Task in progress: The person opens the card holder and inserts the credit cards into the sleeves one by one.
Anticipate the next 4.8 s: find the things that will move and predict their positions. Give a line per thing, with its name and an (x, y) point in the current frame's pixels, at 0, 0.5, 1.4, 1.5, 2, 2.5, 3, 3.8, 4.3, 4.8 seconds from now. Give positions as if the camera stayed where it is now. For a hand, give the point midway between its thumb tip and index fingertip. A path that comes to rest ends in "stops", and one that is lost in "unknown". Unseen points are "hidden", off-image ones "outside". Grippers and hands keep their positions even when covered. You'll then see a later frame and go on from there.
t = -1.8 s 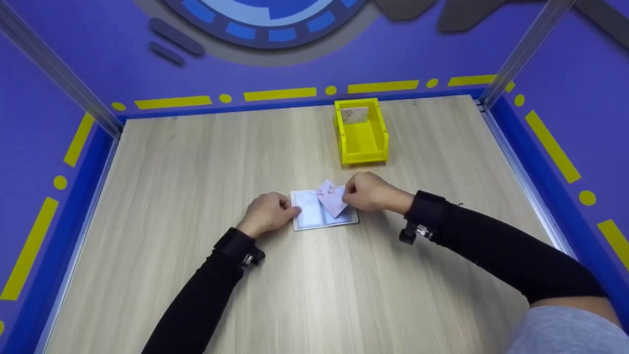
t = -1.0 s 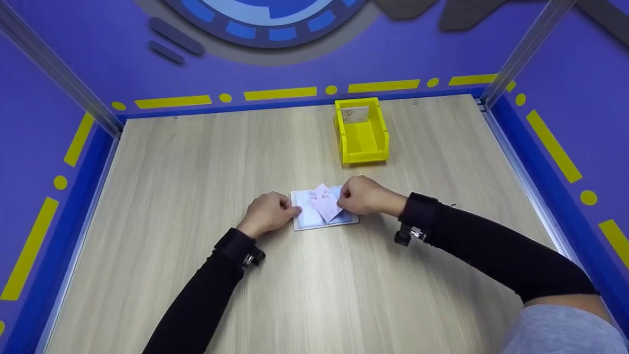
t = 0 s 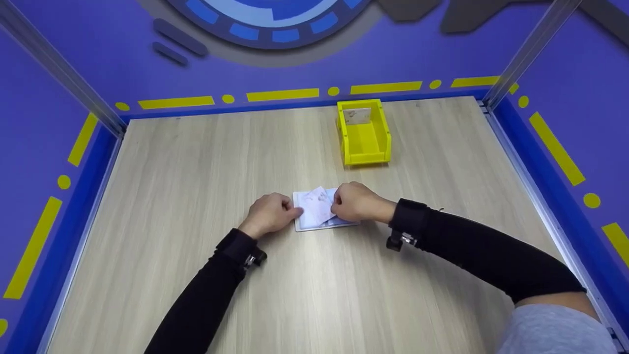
right hand: (342, 215) (334, 218) (334, 199) (338, 194) (347, 197) (347, 197) (340, 191) (321, 188) (314, 194) (311, 196)

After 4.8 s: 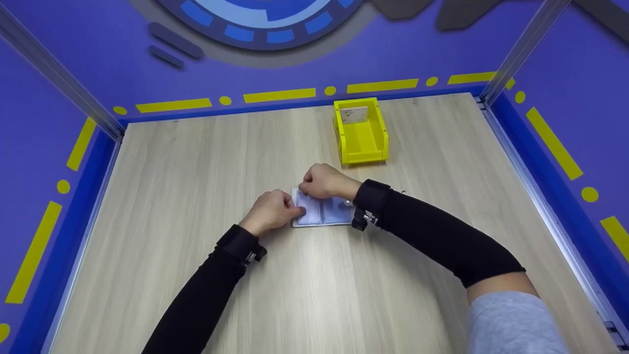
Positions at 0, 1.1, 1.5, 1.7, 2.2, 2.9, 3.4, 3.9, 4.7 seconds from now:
pale pink patterned card: (354, 115) (354, 115) (354, 115) (354, 115) (355, 115) (354, 115) (354, 115) (354, 111) (359, 96)
right hand: (309, 195) (352, 142) (367, 124) (369, 118) (371, 109) (370, 107) (371, 104) (371, 104) (377, 105)

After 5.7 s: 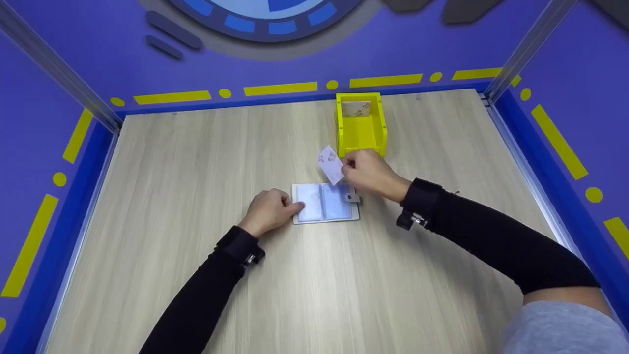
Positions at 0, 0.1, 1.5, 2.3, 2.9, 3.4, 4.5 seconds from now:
pale pink patterned card: (331, 165) (330, 169) (326, 196) (314, 199) (310, 200) stops
right hand: (349, 175) (349, 180) (347, 205) (334, 210) (331, 213) (326, 215) (350, 201)

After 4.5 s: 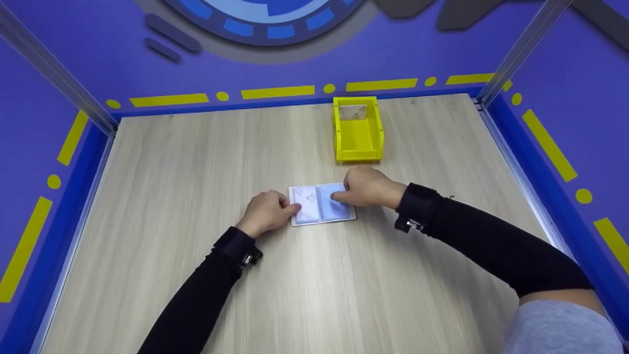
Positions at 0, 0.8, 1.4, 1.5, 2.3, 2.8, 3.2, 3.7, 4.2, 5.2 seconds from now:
white card holder with clear sleeves: (322, 204) (322, 203) (321, 203) (322, 203) (346, 196) (338, 201) (337, 209) (336, 206) (336, 198) (337, 190)
pale pink patterned card: (306, 204) (306, 204) (306, 204) (306, 204) (337, 196) hidden hidden hidden hidden hidden
right hand: (348, 203) (369, 199) (376, 197) (378, 197) (372, 178) (329, 188) (313, 199) (320, 194) (339, 195) (339, 181)

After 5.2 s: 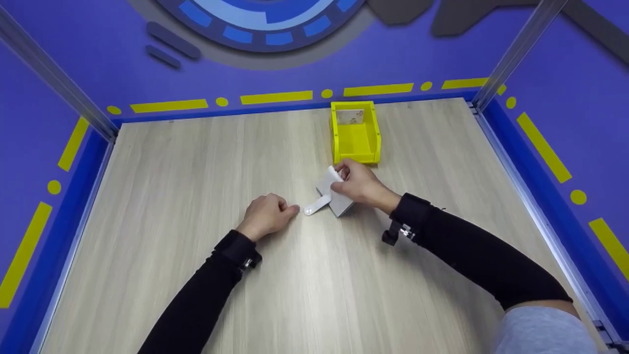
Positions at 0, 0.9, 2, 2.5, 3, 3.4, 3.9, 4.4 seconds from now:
white card holder with clear sleeves: (335, 193) (314, 201) (323, 201) (321, 200) (321, 199) stops
left hand: (294, 217) (305, 209) (315, 213) (311, 207) (310, 214) stops
right hand: (338, 184) (319, 204) (346, 206) (341, 216) (347, 200) (344, 200) (335, 203) (330, 206)

